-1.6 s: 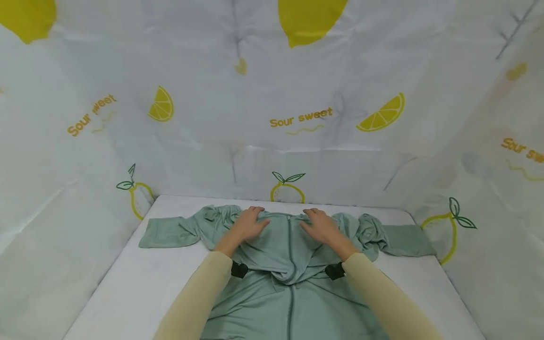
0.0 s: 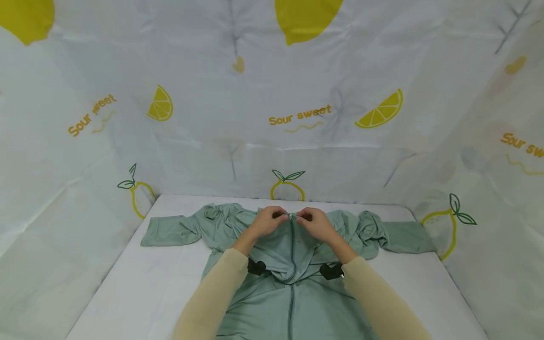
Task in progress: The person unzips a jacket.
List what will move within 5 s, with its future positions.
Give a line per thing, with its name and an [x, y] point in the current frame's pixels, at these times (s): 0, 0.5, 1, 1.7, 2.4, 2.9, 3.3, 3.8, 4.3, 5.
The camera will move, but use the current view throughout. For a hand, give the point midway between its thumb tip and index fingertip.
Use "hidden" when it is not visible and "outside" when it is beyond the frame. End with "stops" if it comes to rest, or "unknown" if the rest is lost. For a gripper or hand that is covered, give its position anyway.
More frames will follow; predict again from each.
left hand: [295, 217] [293, 219] [294, 218] [282, 207] [280, 217] [282, 219] [281, 224] [276, 219] [279, 231] [273, 227]
right hand: [303, 219] [305, 218] [298, 223] [299, 229] [301, 235] [298, 237] [299, 238] [298, 243] [297, 237] [298, 246]

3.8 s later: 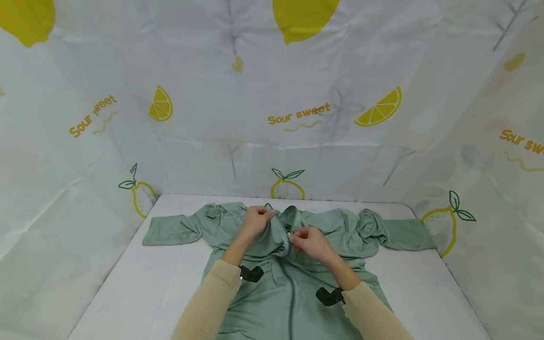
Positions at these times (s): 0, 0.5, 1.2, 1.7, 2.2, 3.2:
left hand: [276, 217] [279, 229] [273, 225] [279, 225] [286, 239] [283, 253]
right hand: [298, 241] [297, 235] [298, 244] [297, 252] [297, 255] [300, 273]

